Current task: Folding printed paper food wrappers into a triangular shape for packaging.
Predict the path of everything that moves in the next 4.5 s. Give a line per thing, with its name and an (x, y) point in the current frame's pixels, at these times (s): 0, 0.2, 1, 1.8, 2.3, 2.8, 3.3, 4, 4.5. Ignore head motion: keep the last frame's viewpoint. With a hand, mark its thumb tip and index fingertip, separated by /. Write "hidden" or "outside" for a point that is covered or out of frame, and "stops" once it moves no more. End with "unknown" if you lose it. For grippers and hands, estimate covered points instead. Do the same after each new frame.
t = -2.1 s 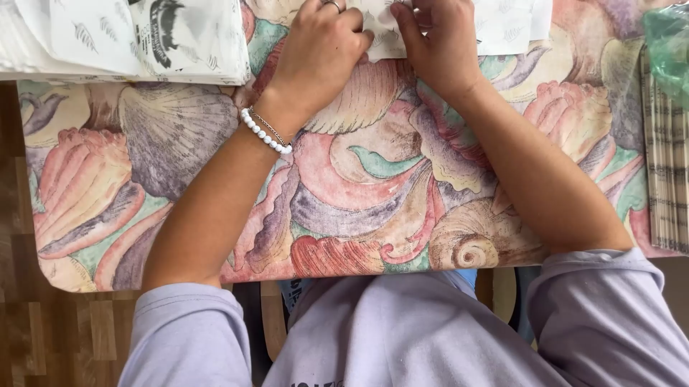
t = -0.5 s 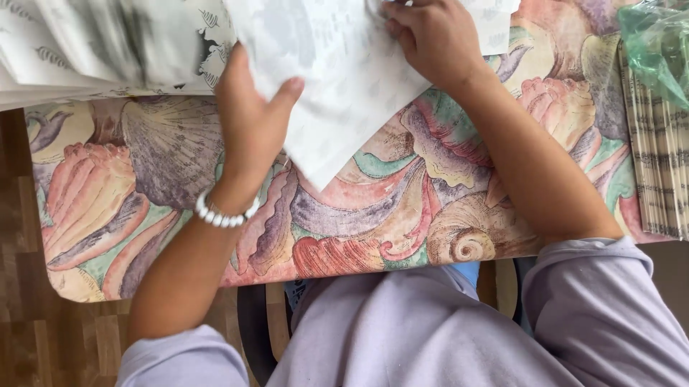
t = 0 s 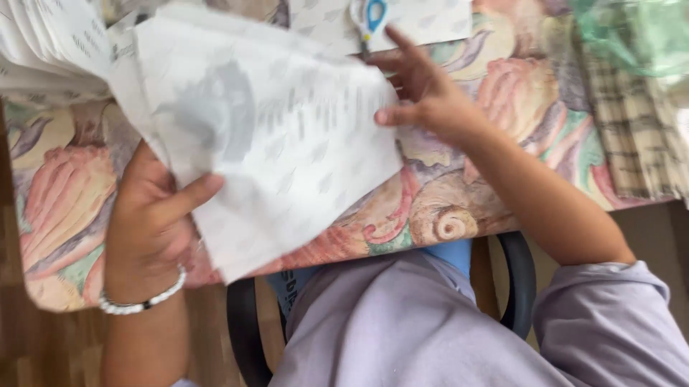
white printed paper wrappers: (264, 134) (291, 143) (373, 169) (395, 131) (413, 134) (408, 126) (412, 155) (413, 165) (408, 110)
left hand: (219, 176)/(194, 121) (221, 185)/(213, 128) (309, 163)/(304, 130) (321, 155)/(309, 119) (327, 165)/(315, 157) (303, 129)/(288, 124) (315, 186)/(304, 175) (331, 181)/(313, 156) (322, 152)/(315, 140)
right hand: (377, 118)/(389, 24) (400, 148)/(396, 75) (460, 159)/(522, 83) (479, 162)/(550, 88) (492, 161)/(545, 116) (481, 135)/(509, 113) (469, 157)/(510, 124) (467, 148)/(501, 130) (455, 144)/(484, 128)

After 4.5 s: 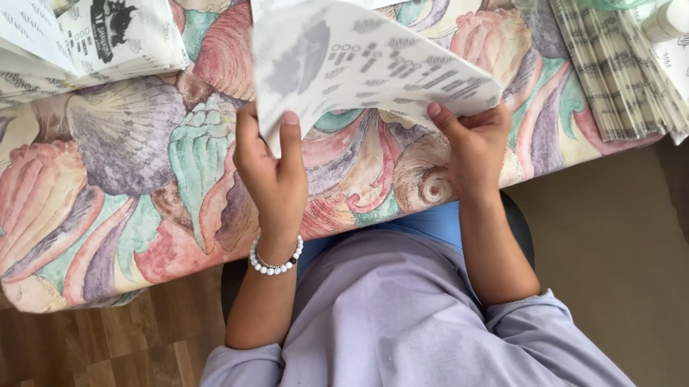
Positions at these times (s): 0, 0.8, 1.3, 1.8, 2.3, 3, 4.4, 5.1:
white printed paper wrappers: (371, 65) (362, 110) (354, 101) (354, 90) (358, 96) (364, 96) (350, 164) (344, 145)
left hand: (284, 112)/(277, 102) (254, 128)/(256, 127) (248, 131)/(241, 118) (252, 129)/(247, 118) (253, 133)/(253, 128) (268, 131)/(251, 118) (248, 180)/(230, 162) (272, 89)/(270, 99)
right hand: (428, 100)/(454, 80) (437, 103)/(498, 55) (435, 105)/(485, 60) (429, 105)/(472, 62) (435, 108)/(469, 70) (432, 106)/(470, 83) (376, 66)/(369, 79) (334, 76)/(332, 83)

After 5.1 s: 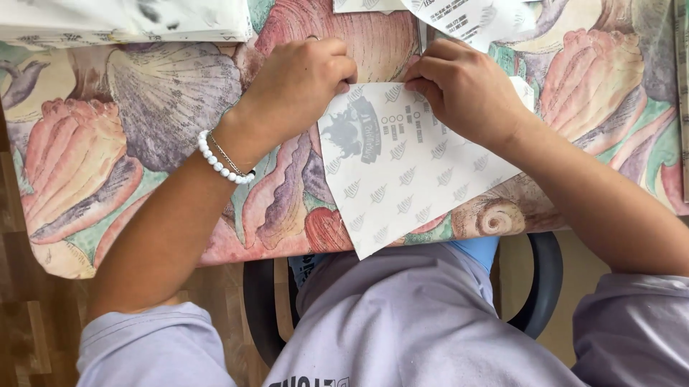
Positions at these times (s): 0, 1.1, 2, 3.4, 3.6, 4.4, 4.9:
white printed paper wrappers: (409, 156) (408, 156) (419, 163) (420, 161) (418, 160) (425, 157) (422, 163)
left hand: (342, 78)/(338, 90) (342, 86)/(322, 106) (357, 117)/(376, 88) (368, 129)/(399, 90) (370, 129)/(404, 88) (368, 120)/(400, 83) (372, 129)/(416, 87)
right hand: (416, 77)/(411, 84) (425, 100)/(390, 94) (450, 90)/(412, 84) (496, 102)/(434, 86) (497, 105)/(434, 88) (534, 79)/(522, 69) (507, 99)/(478, 81)

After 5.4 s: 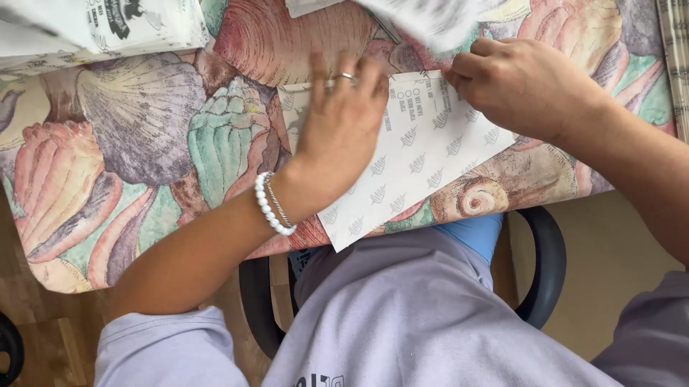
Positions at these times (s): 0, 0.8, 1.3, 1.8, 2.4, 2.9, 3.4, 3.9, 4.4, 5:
white printed paper wrappers: (401, 151) (402, 150) (397, 153) (380, 154) (378, 156) (392, 152) (389, 148) (511, 60) (394, 65) (449, 170)
left hand: (363, 104)/(380, 76) (378, 108)/(415, 70) (380, 109)/(411, 69) (328, 102)/(362, 77) (325, 113)/(371, 72) (333, 102)/(346, 77) (414, 102)/(399, 75) (457, 76)/(419, 70) (342, 131)/(314, 86) (273, 218)/(257, 115)
right hand: (468, 76)/(453, 72) (505, 86)/(484, 79) (452, 93)/(431, 64) (404, 92)/(393, 71) (388, 90)/(389, 80) (471, 80)/(463, 88) (484, 77)/(472, 79) (575, 134)/(661, 29) (443, 107)/(440, 97) (457, 124)/(460, 108)

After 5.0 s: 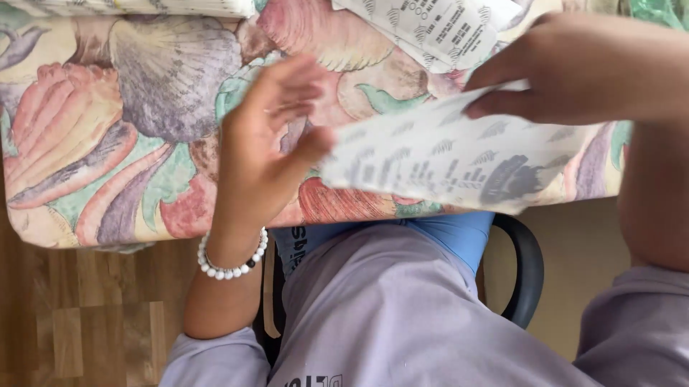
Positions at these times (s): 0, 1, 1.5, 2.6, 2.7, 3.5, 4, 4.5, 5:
white printed paper wrappers: (458, 153) (429, 141) (456, 154) (447, 157) (449, 156) (443, 138) (442, 138) (447, 139) (448, 139)
left hand: (328, 142)/(311, 62) (322, 134)/(333, 131) (346, 199)/(355, 195) (351, 199)/(356, 196) (351, 191)/(356, 190) (352, 178)/(363, 177) (359, 172)/(368, 171) stops
right hand: (470, 109)/(471, 99) (405, 198)/(381, 196) (396, 206)/(382, 200) (414, 194)/(397, 190) (424, 186)/(406, 184) (428, 170)/(420, 168) (449, 166)/(447, 161) (476, 163)/(462, 168) (479, 162)/(470, 167)

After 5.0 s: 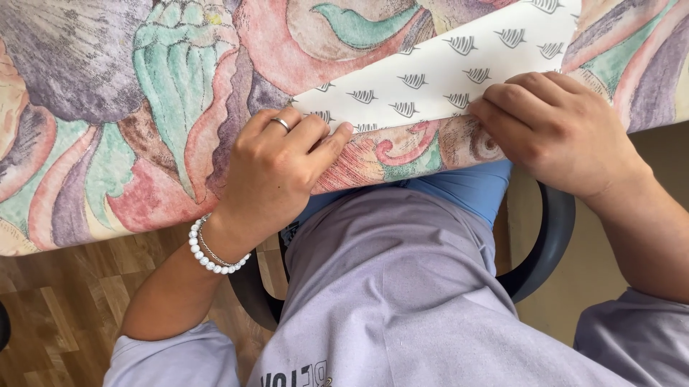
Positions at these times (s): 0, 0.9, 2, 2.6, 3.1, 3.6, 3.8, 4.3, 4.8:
white printed paper wrappers: (447, 70) (450, 69) (471, 61) (473, 77) (444, 70) (445, 70) (446, 83) (473, 94) (467, 76)
left hand: (326, 130)/(348, 127) (334, 131)/(346, 128) (342, 120)/(371, 83) (323, 68)/(338, 56) (307, 65)/(312, 44) (304, 73)/(307, 62) (316, 101)/(317, 87) (339, 162)/(355, 153) (346, 141)/(354, 135)
right hand: (493, 96)/(481, 105) (497, 102)/(494, 92) (519, 101)/(546, 47) (567, 54)/outside (515, 26)/(547, 5) (523, 26)/(587, 57) (535, 43)/outside (428, 163)/(426, 166) (431, 123)/(410, 126)

